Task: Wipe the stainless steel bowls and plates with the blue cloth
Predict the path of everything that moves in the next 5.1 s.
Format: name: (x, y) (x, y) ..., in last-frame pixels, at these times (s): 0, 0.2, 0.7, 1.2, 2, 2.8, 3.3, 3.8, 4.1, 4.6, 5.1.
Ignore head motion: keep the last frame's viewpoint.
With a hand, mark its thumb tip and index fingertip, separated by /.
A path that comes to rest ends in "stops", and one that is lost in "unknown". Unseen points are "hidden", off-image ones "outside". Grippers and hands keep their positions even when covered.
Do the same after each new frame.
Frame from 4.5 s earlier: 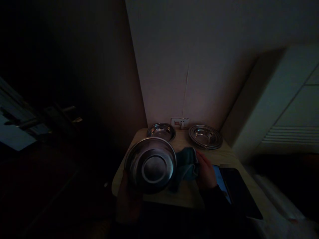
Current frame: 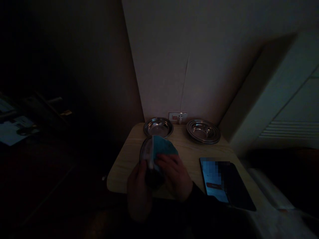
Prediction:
stainless steel bowl: (154, 164) (155, 158) (155, 154) (150, 152) (152, 150) (153, 153) (156, 154) (154, 157) (153, 155) (158, 153) (158, 156)
blue cloth: (163, 149) (168, 147) (171, 146) (168, 144) (171, 137) (171, 145) (176, 146) (175, 151) (172, 151) (176, 139) (175, 142)
left hand: (144, 160)/(149, 160) (145, 156)/(149, 155) (145, 157)/(146, 157) (145, 156)/(144, 158) (149, 152)/(148, 155) (151, 155)/(150, 158) (148, 158)/(144, 156) (145, 157)/(143, 156) (150, 155)/(147, 155) (154, 157)/(152, 157) (157, 159)/(154, 158)
right hand: (164, 165)/(154, 159) (171, 154)/(166, 146) (171, 150)/(168, 143) (163, 162)/(157, 152) (163, 153)/(157, 145) (163, 154)/(157, 146) (172, 149)/(168, 142) (170, 160)/(167, 150) (165, 167)/(161, 157) (168, 155)/(162, 147) (169, 156)/(163, 148)

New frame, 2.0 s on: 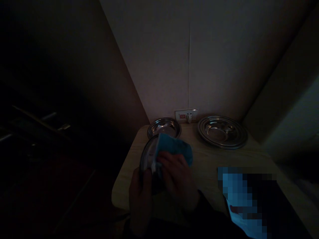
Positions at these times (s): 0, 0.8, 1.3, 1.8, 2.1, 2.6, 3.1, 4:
stainless steel bowl: (153, 165) (153, 169) (157, 169) (154, 173) (152, 172) (159, 170) (158, 175) (164, 182)
blue cloth: (173, 150) (173, 161) (182, 159) (180, 166) (176, 168) (180, 152) (179, 157) (176, 153)
left hand: (147, 170)/(149, 170) (150, 173)/(151, 174) (146, 177)/(144, 170) (142, 177)/(142, 172) (147, 175)/(146, 170) (152, 179)/(153, 173) (156, 181)/(155, 175) (162, 189)/(162, 182)
right hand: (163, 172)/(154, 163) (163, 174)/(154, 164) (177, 164)/(171, 154) (174, 179)/(170, 166) (167, 192)/(160, 179) (170, 176)/(161, 165) (172, 178)/(162, 167) (174, 175)/(163, 170)

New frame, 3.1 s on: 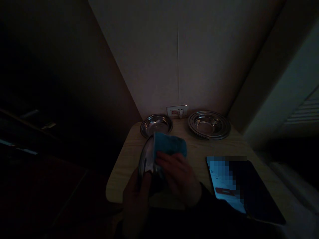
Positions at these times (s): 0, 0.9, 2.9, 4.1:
stainless steel bowl: (151, 165) (156, 170) (143, 174) (139, 172)
blue cloth: (169, 147) (167, 143) (170, 161) (164, 166)
left hand: (148, 170)/(148, 165) (155, 176)/(155, 172) (130, 174)/(133, 171) (132, 169)/(135, 168)
right hand: (163, 166)/(153, 157) (165, 162)/(154, 159) (167, 168)/(163, 160) (152, 187)/(144, 177)

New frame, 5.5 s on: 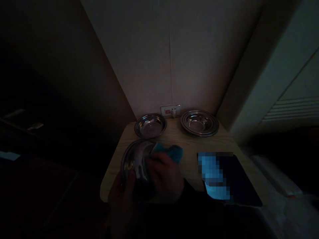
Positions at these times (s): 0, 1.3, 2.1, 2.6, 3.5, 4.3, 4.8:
stainless steel bowl: (140, 169) (146, 165) (144, 163) (138, 165) (141, 169) (142, 171) (141, 174)
blue cloth: (167, 154) (172, 152) (166, 151) (157, 151) (156, 146) (147, 139) (150, 142)
left hand: (134, 169)/(135, 166) (142, 173)/(140, 169) (142, 171)/(139, 167) (133, 169)/(133, 163) (137, 173)/(139, 169) (140, 176)/(140, 166) (140, 177)/(140, 168)
right hand: (149, 167)/(142, 163) (152, 166)/(145, 160) (156, 164)/(149, 154) (147, 171)/(139, 164) (153, 164)/(143, 159) (141, 166)/(131, 164) (141, 168)/(129, 165)

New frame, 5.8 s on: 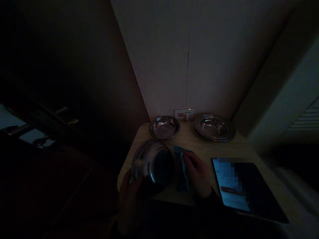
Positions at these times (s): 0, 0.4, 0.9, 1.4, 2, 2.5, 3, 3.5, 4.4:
stainless steel bowl: (153, 167) (155, 169) (153, 167) (154, 167) (157, 167) (156, 167) (160, 167) (166, 167) (163, 167)
blue cloth: (181, 167) (179, 161) (175, 154) (173, 159) (175, 156) (173, 154) (173, 147) (186, 151) (195, 169)
left hand: (140, 173)/(137, 166) (139, 165)/(141, 161) (142, 164)/(145, 162) (146, 163)/(146, 160) (149, 163)/(149, 159) (149, 163)/(149, 159) (150, 162)/(150, 158) (149, 166)/(150, 163) (145, 160)/(151, 156)
right hand: (184, 156)/(180, 153) (170, 176)/(165, 171) (157, 167)/(152, 166) (158, 166)/(153, 165) (161, 163)/(156, 162) (159, 160)/(154, 161) (161, 163)/(157, 164) (185, 141)/(182, 141) (205, 156)/(202, 155)

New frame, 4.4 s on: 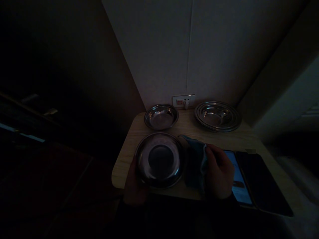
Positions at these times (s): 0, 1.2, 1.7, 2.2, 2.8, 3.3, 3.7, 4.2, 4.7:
stainless steel bowl: (159, 160) (156, 156) (152, 157) (152, 158) (152, 159) (154, 157) (151, 161) (149, 162) (153, 162)
blue cloth: (195, 162) (187, 159) (174, 153) (175, 152) (173, 156) (170, 139) (169, 148) (168, 146) (169, 141)
right hand: (207, 148)/(203, 146) (194, 157)/(190, 153) (160, 173)/(156, 166) (163, 177)/(158, 165) (161, 182)/(154, 171) (165, 161)/(156, 152) (163, 160)/(153, 152) (161, 158)/(151, 152) (166, 158)/(155, 152)

